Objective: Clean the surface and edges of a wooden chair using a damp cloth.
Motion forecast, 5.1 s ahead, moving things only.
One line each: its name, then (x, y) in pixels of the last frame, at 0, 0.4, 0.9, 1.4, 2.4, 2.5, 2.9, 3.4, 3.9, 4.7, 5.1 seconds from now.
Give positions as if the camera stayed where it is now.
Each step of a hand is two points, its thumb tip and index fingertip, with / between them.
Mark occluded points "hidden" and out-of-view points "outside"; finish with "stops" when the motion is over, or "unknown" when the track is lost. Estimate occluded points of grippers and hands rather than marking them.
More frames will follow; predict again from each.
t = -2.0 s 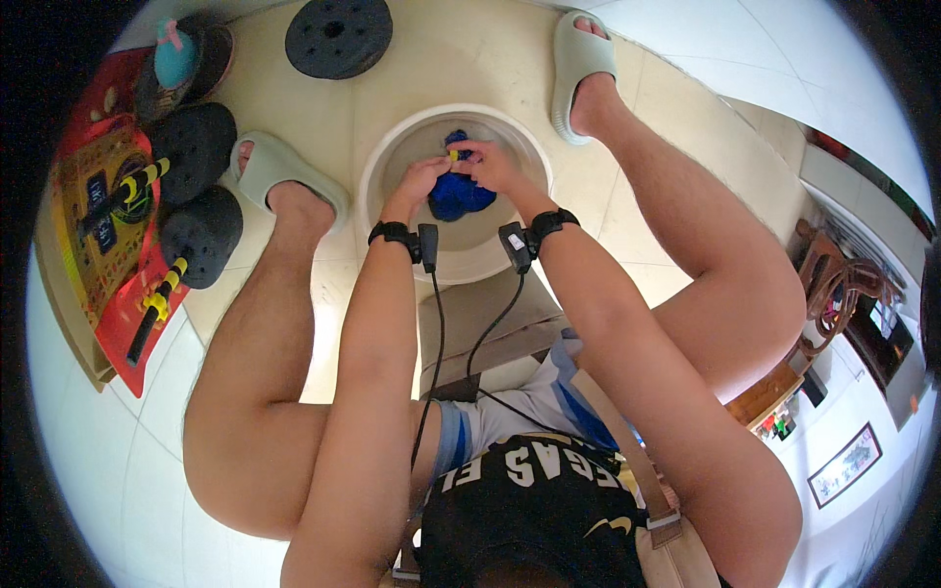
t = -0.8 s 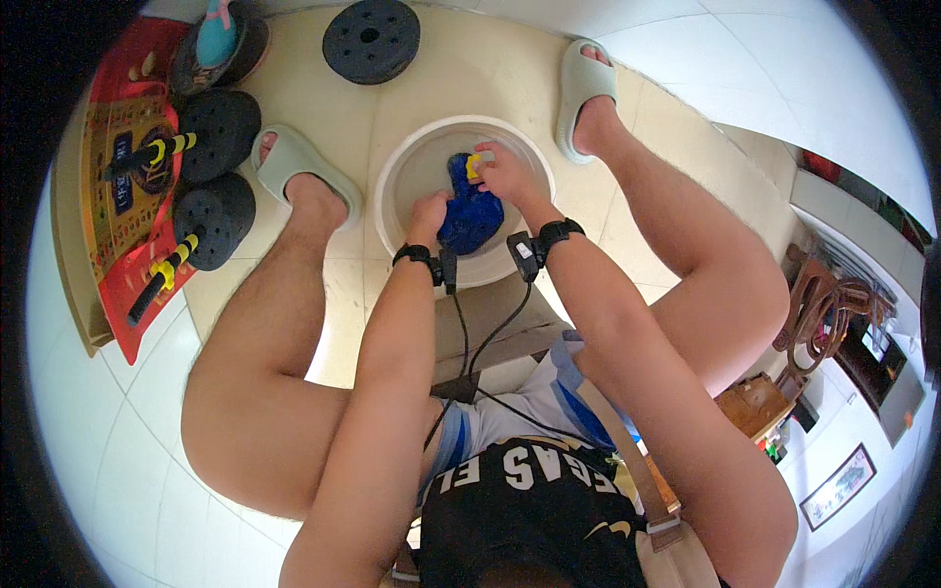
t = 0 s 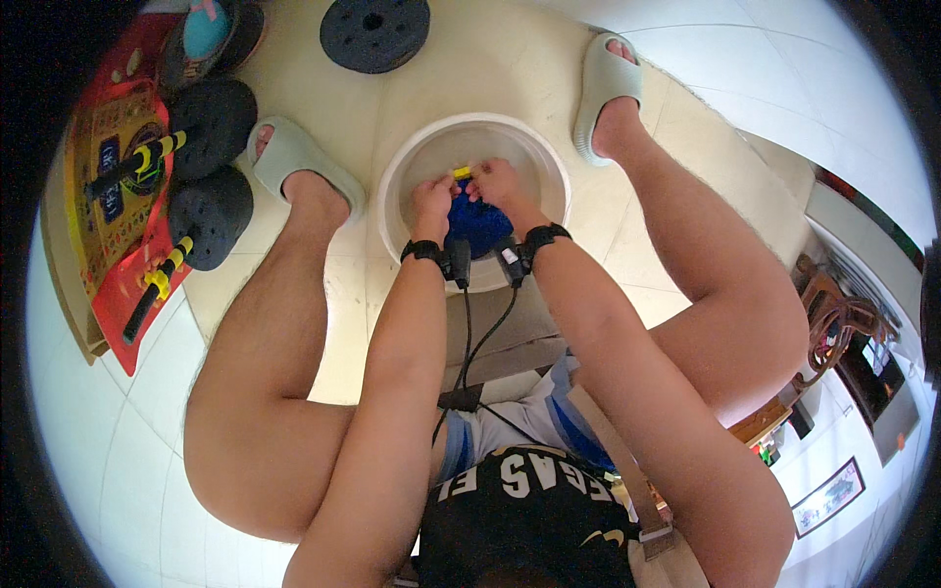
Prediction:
yellow dumbbell collar nut: (462, 173) (465, 178) (468, 178) (467, 174) (478, 176) (469, 183) (464, 177) (458, 180) (485, 145) (490, 174) (476, 171)
right hand: (465, 164)/(465, 176) (483, 159)/(479, 180) (470, 174)/(475, 195) (472, 175)/(481, 190) (481, 180)/(487, 190) (472, 190)/(480, 200) (470, 179)/(473, 190) (459, 193)/(464, 181) (466, 164)/(487, 144) (480, 182)/(502, 155) (461, 191)/(482, 168)

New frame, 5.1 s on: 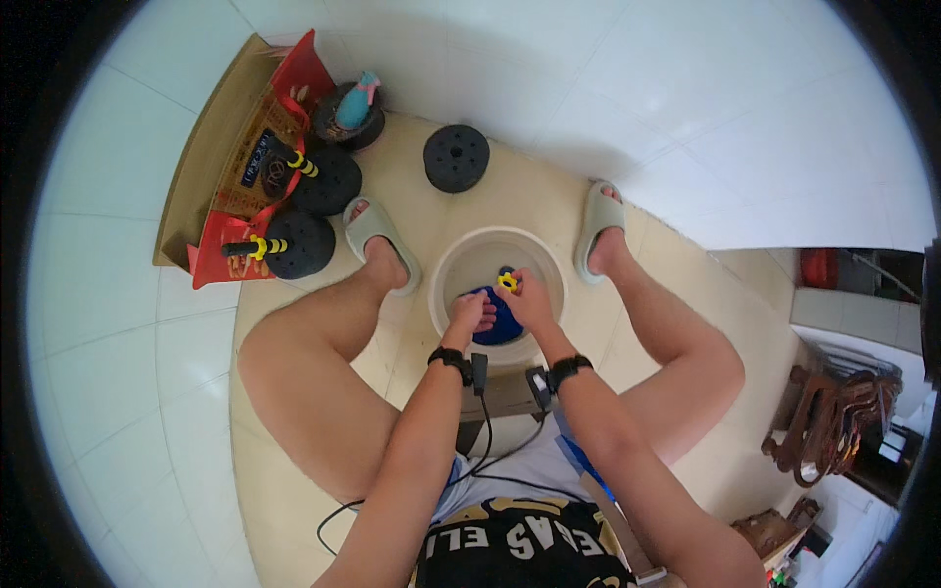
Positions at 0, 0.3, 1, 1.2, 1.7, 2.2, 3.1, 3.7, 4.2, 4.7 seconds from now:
yellow dumbbell collar nut: (507, 282) (508, 294) (497, 300) (508, 289) (496, 284) (513, 277) (273, 141) (263, 149) stops
left hand: (485, 294)/(490, 305) (484, 292)/(490, 303) (487, 291)/(488, 295) (489, 298)/(485, 300) (450, 274)/(450, 280) (484, 264)/(487, 276) (277, 149)/(268, 132) (268, 155)/(249, 144) (278, 152)/(266, 131) (264, 134)/(249, 173)
right hand: (494, 294)/(511, 282) (496, 298)/(515, 284) (494, 300)/(508, 281) (499, 308)/(505, 290) (479, 299)/(490, 275) (507, 281)/(520, 263) (493, 319)/(501, 315) (499, 326)/(502, 329) stops

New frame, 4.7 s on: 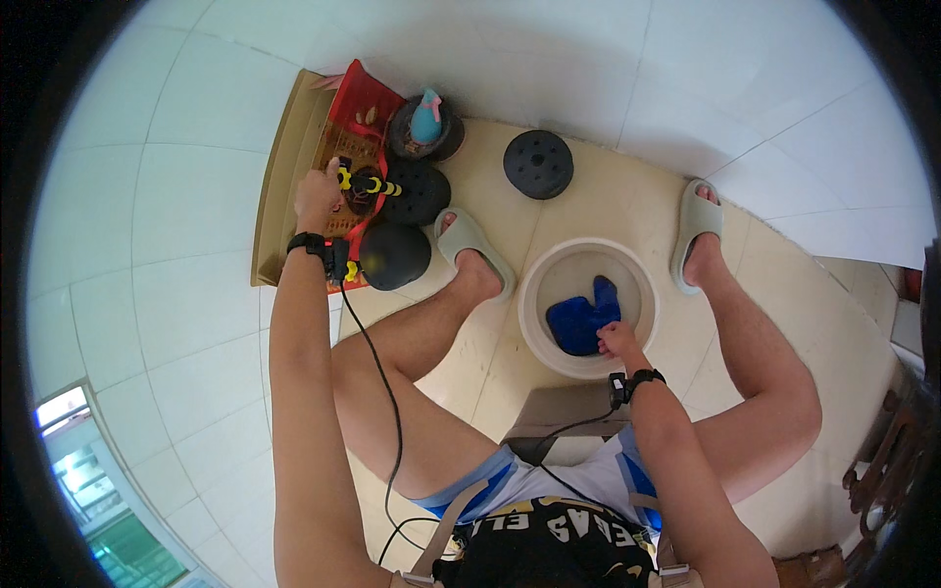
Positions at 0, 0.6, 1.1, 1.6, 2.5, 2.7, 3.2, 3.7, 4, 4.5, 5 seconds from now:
yellow dumbbell collar nut: (343, 178) (343, 178) (331, 178) (349, 182) (345, 179) (346, 179) (330, 180) (354, 180) (362, 181) (369, 187) (369, 175)
left hand: (339, 159)/(332, 195) (341, 174)/(338, 175) (330, 168)/(324, 167) (360, 195)/(357, 170) (369, 187)/(361, 168) (344, 152)/(334, 151) (265, 125)/(321, 133) (372, 137)/(338, 165) (374, 112)/(359, 146) (374, 139)/(360, 168) (509, 201)/(497, 206)
right hand: (596, 331)/(599, 333) (596, 330)/(599, 334) (591, 328)/(593, 332) (600, 330)/(601, 333) (598, 329)/(600, 333) (597, 329)/(599, 333) (588, 329)/(589, 332) (597, 329)/(599, 332) (601, 330)/(603, 332) (597, 328)/(598, 331) (603, 319)/(617, 306)

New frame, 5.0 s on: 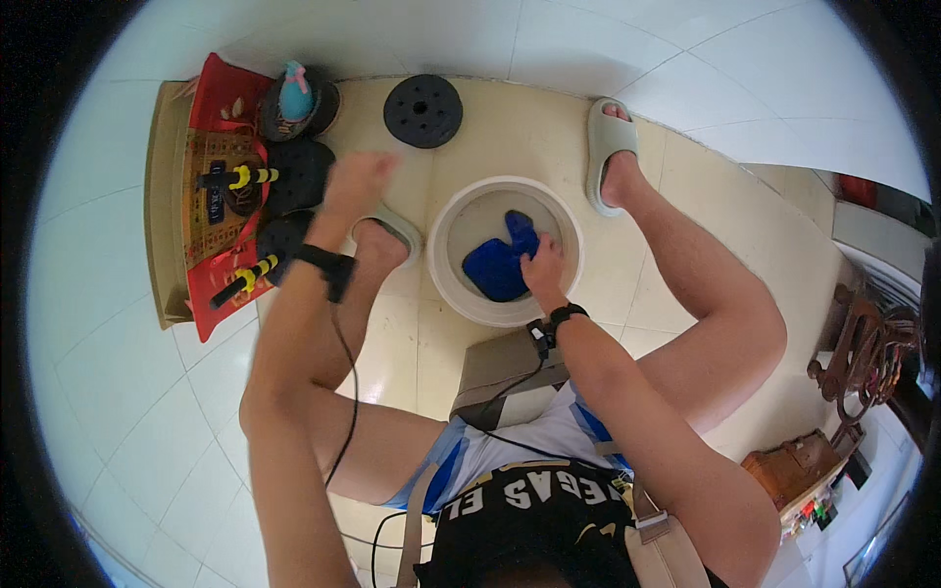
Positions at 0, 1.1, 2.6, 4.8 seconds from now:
blue and grey cloth: (500, 263) (500, 259) (497, 240) (506, 265)
left hand: (395, 159)/(384, 168) (481, 239)/(496, 245) (508, 256)/(502, 228) (494, 284)/(493, 271)
right hand: (523, 258)/(536, 241) (507, 227)/(518, 225) (491, 251)/(489, 230) (498, 269)/(504, 265)

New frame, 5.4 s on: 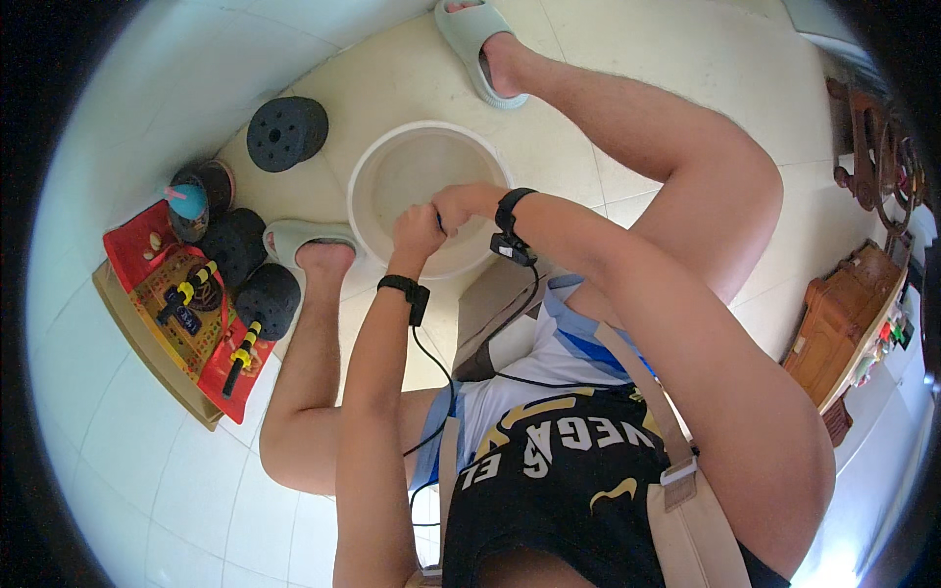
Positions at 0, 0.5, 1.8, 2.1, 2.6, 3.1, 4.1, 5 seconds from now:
blue and grey cloth: (440, 222) hidden (430, 227) (436, 227) (437, 221) (429, 184) (376, 172) hidden
left hand: (447, 229)/(431, 218) (436, 216)/(427, 211) (430, 230)/(421, 228) (435, 228)/(426, 224) (448, 219)/(435, 216) (457, 214)/(433, 172) (341, 149)/(347, 150) unknown
right hand: (453, 240)/(457, 230) (438, 214)/(442, 210) (435, 229)/(436, 223) (441, 224)/(444, 220) (444, 219)/(446, 210) (438, 193)/(412, 153) (402, 172)/(409, 154) unknown

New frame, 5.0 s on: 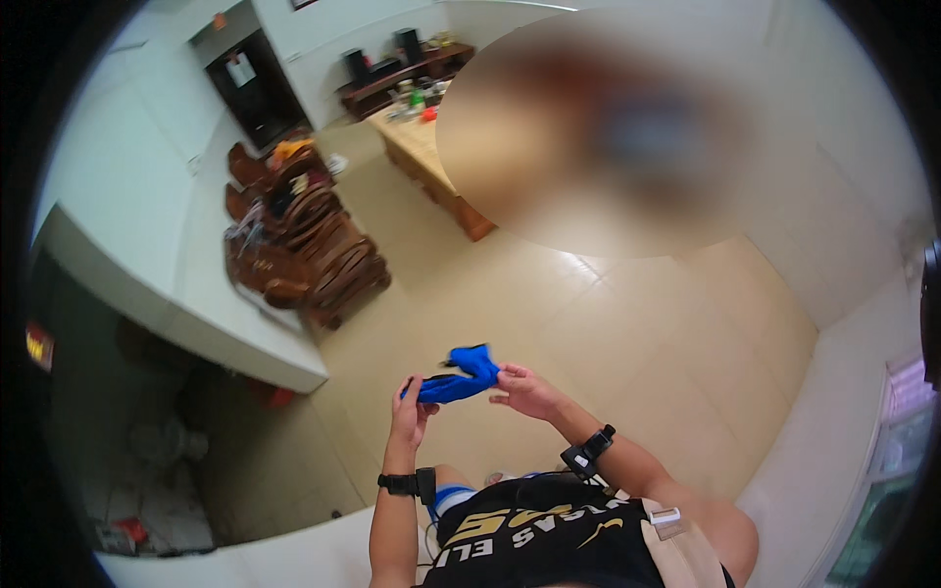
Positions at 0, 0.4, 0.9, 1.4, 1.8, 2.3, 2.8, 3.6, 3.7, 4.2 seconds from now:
blue and grey cloth: (459, 378) (564, 320) (649, 267) (673, 191) (711, 183) (719, 163) (709, 143) (701, 165) (700, 170) (707, 163)
left hand: (418, 376)/(428, 381) (551, 324)/(555, 330) (655, 273)/(661, 266) (664, 183)/(663, 180) (708, 173)/(709, 172) (709, 156)/(707, 153) (704, 137)/(703, 136) (699, 174)/(697, 172) (701, 173)/(699, 172) (686, 160)/(684, 163)
right hand: (502, 374)/(493, 371) (579, 318)/(581, 312) (663, 264)/(664, 261) (687, 204)/(688, 199) (727, 194)/(727, 194) (730, 170)/(728, 170) (723, 151)/(719, 147) (694, 166)/(692, 160) (692, 169)/(690, 161) (701, 162)/(707, 159)

